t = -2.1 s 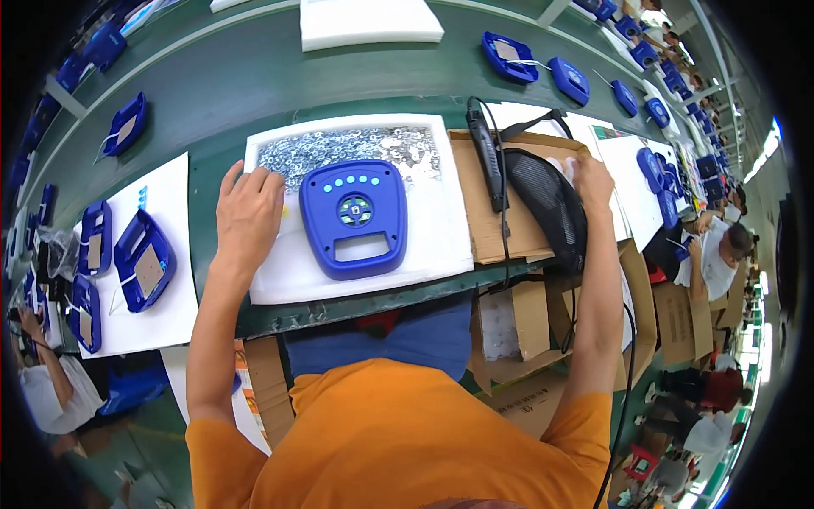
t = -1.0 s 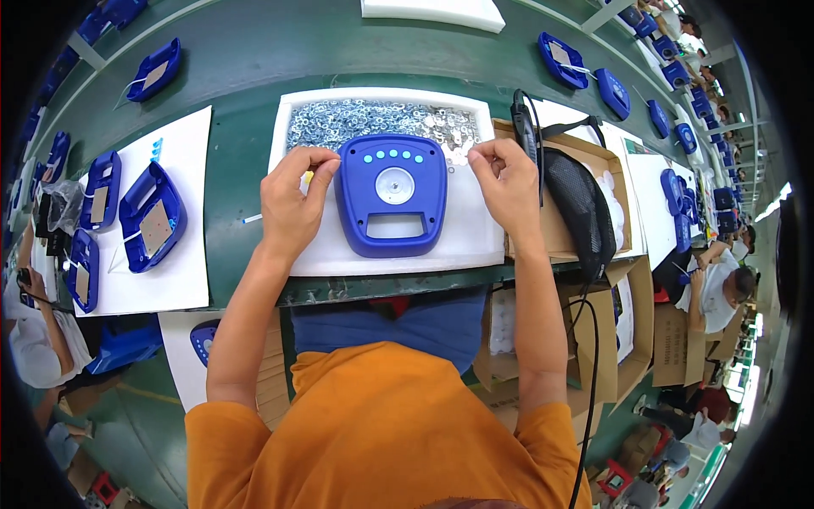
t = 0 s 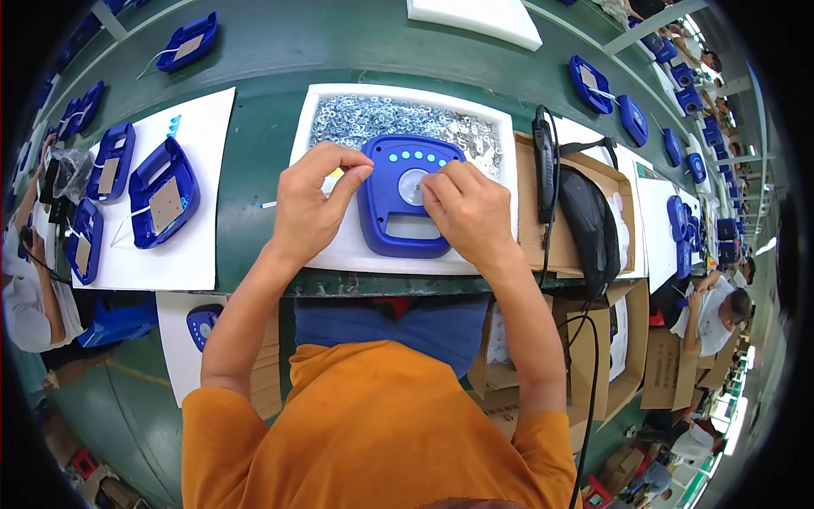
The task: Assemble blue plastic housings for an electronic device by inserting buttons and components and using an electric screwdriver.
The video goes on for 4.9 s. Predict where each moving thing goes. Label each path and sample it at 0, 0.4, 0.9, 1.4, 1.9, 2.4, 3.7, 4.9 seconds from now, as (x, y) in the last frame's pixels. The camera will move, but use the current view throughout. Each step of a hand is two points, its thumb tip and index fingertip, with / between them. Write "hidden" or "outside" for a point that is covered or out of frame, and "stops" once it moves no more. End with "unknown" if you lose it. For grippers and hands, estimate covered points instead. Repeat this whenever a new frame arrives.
left hand: (365, 169)/(364, 163) (389, 171)/(389, 166) (406, 187)/(411, 187) (393, 191)/(398, 174) (403, 211)/(402, 177) (402, 229)/(401, 192) (401, 235)/(408, 195) (394, 219)/(395, 198)
right hand: (430, 187)/(436, 187) (435, 197)/(434, 187) (448, 208)/(449, 199) (429, 218)/(426, 190) (435, 204)/(431, 176) (421, 221)/(425, 195) (416, 231)/(425, 204) (447, 206)/(460, 183)

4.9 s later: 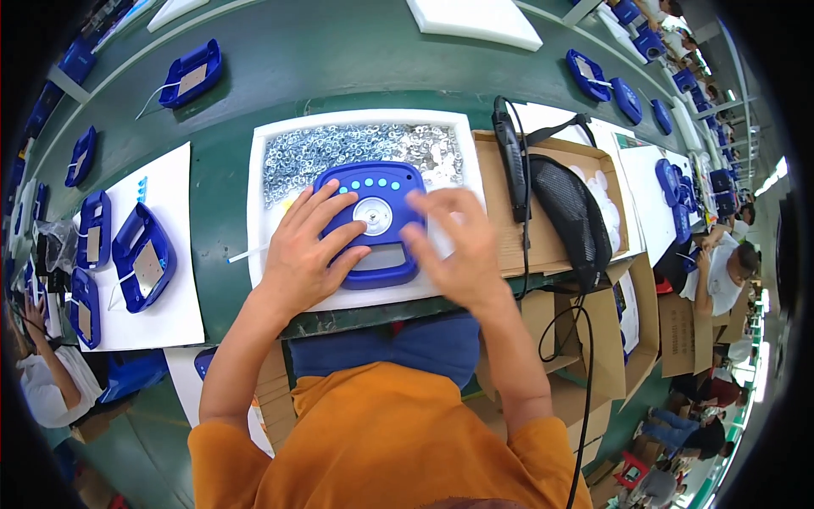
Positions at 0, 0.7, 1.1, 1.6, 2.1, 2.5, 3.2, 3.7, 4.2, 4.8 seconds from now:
blue plastic housing: (371, 224) (364, 232) (361, 233) (358, 232) (356, 234) (364, 232) (364, 237) (395, 128) (428, 45) (428, 45)
blue plastic housing: (192, 74) (192, 74) (192, 74) (192, 74) (192, 74) (192, 74) (192, 74) (192, 74) (227, 55) (268, 24)
black electric screwdriver: (511, 162) (588, 160) (483, 178) (402, 159) (412, 159) (512, 139) (504, 138) (510, 165) stops
translucent white plastic disc: (373, 216) (373, 216) (373, 216) (373, 216) (373, 216) (373, 216) (373, 216) (387, 111) (432, 35) (432, 35)
left hand: (362, 249)/(359, 228) (369, 239)/(365, 222) (374, 241)/(371, 223) (376, 242)/(372, 221) (374, 241)/(370, 223) (372, 237)/(370, 221) (362, 279)/(362, 261) (365, 188)/(359, 168) (252, 75)/(247, 54) (259, 56)/(256, 57)
right hand: (411, 228)/(421, 202) (598, 128)/(589, 123) (449, 137)/(459, 129) (351, 152)/(375, 135) (354, 139)/(383, 136) (493, 96)/(487, 100) (483, 141)/(501, 135) (470, 170)/(472, 172) (432, 179)/(436, 179) (464, 176)/(467, 169)

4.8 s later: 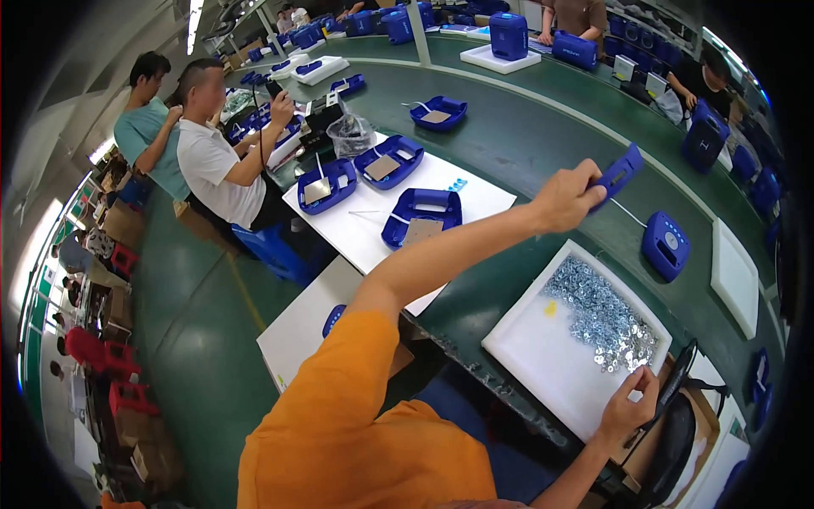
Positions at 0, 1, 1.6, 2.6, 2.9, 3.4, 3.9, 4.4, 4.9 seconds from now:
blue plastic housing: (616, 177) (590, 360) stops
translucent white plastic disc: hidden hidden hidden (711, 398) (601, 355) (593, 351) (584, 351) stops
left hand: (599, 193)/(594, 190) (532, 301)/(530, 302) (544, 289)/(545, 290) (554, 308)/(555, 306) (561, 320)/(567, 319) stops
right hand: (640, 371)/(644, 368) (616, 372)/(612, 377) (724, 406)/(719, 402) (697, 402)/(713, 398) (591, 364)/(613, 341) (582, 359)/(600, 342) (596, 349)/(601, 346) (649, 364)/(652, 362) (622, 365)/(626, 362)

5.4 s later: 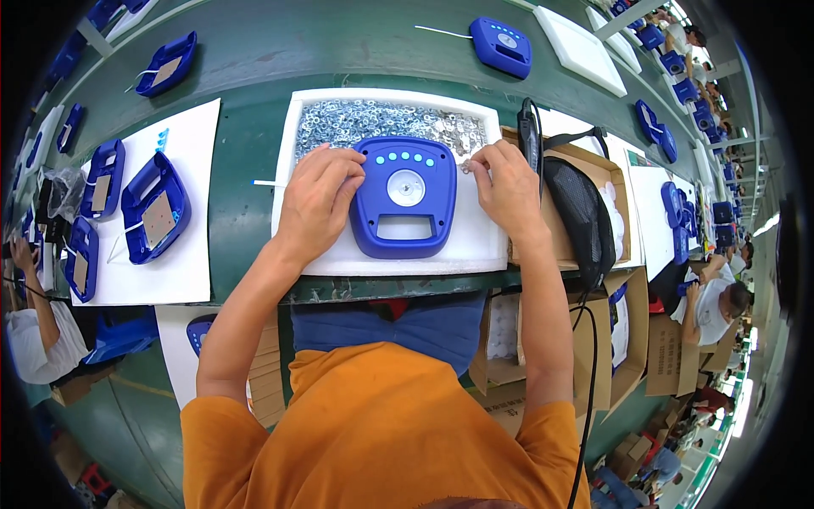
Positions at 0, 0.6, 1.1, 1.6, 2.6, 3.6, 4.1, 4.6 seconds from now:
small metal washer: (467, 167) (411, 186) (406, 188) hidden hidden hidden hidden hidden
left hand: (353, 178)/(357, 173) (353, 176)/(357, 171) (383, 180)/(387, 175) (395, 188)/(401, 184) (379, 214)/(393, 185) (380, 216)/(387, 194) (380, 212)/(388, 194) (385, 207)/(389, 195)
right hand: (474, 164)/(477, 163) (420, 187)/(425, 187) (420, 178)/(423, 181) (440, 192)/(441, 190) (393, 248)/(405, 213) (398, 245)/(408, 210) (398, 239)/(408, 210) (518, 156)/(539, 145)

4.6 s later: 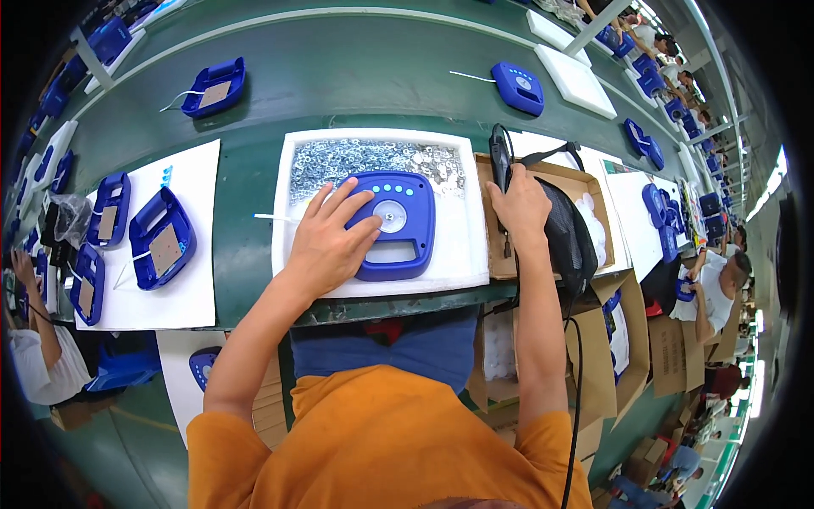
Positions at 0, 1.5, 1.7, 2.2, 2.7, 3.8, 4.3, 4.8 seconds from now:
blue plastic housing: (388, 225) (382, 223) (383, 224) (388, 223) (389, 224) (447, 66) stops
blue plastic housing: (214, 88) (214, 88) (214, 88) (214, 88) (214, 88) (283, 72) (246, 84) (301, 257)
black electric screwdriver: (501, 172) (430, 160) (426, 157) (533, 141) (505, 181) (511, 176) stops
left hand: (373, 234)/(376, 223) (380, 234)/(381, 222) (379, 234)/(381, 221) (373, 231)/(380, 219) (369, 238)/(373, 224) (283, 97)/(285, 68) (224, 91)/(222, 87) (206, 219)/(222, 216)
right hand: (495, 178)/(514, 165) (369, 167)/(394, 159) (366, 163)/(388, 163) (531, 115)/(525, 117) (494, 169)/(515, 164) (433, 192)/(436, 187) (420, 188)/(423, 188) (370, 252)/(385, 200)

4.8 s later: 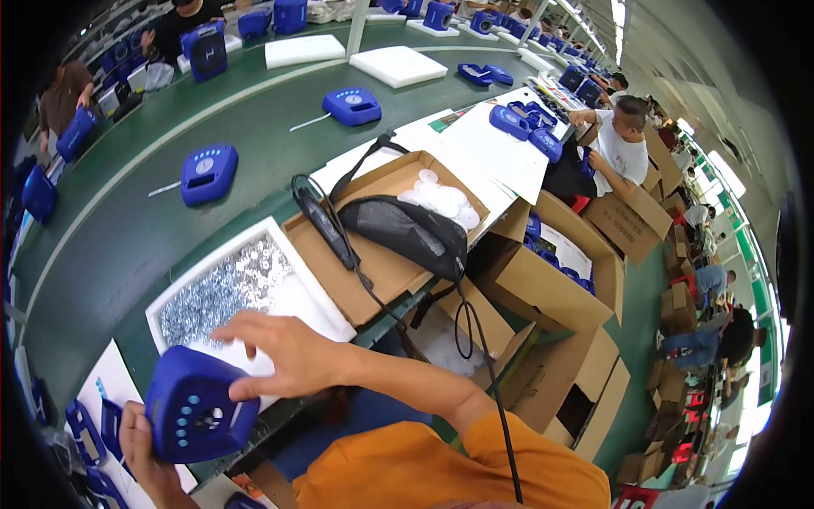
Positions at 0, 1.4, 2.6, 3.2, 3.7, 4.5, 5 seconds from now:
blue plastic housing: (201, 407) (245, 341) stops
translucent white plastic disc: hidden hidden (415, 153) (248, 332) stops
left hand: (133, 414)/(142, 404) (200, 338)/(198, 335) (203, 350)/(202, 348) (209, 346)/(205, 340) (210, 344)/(208, 338) (210, 346)/(205, 341) (216, 341)/(211, 336)
right hand: (236, 379)/(223, 330) (300, 245)/(306, 252) (416, 150)/(421, 148) (252, 319)/(254, 310) (281, 262)/(282, 255) (273, 292)/(272, 290) (256, 329)/(253, 328)

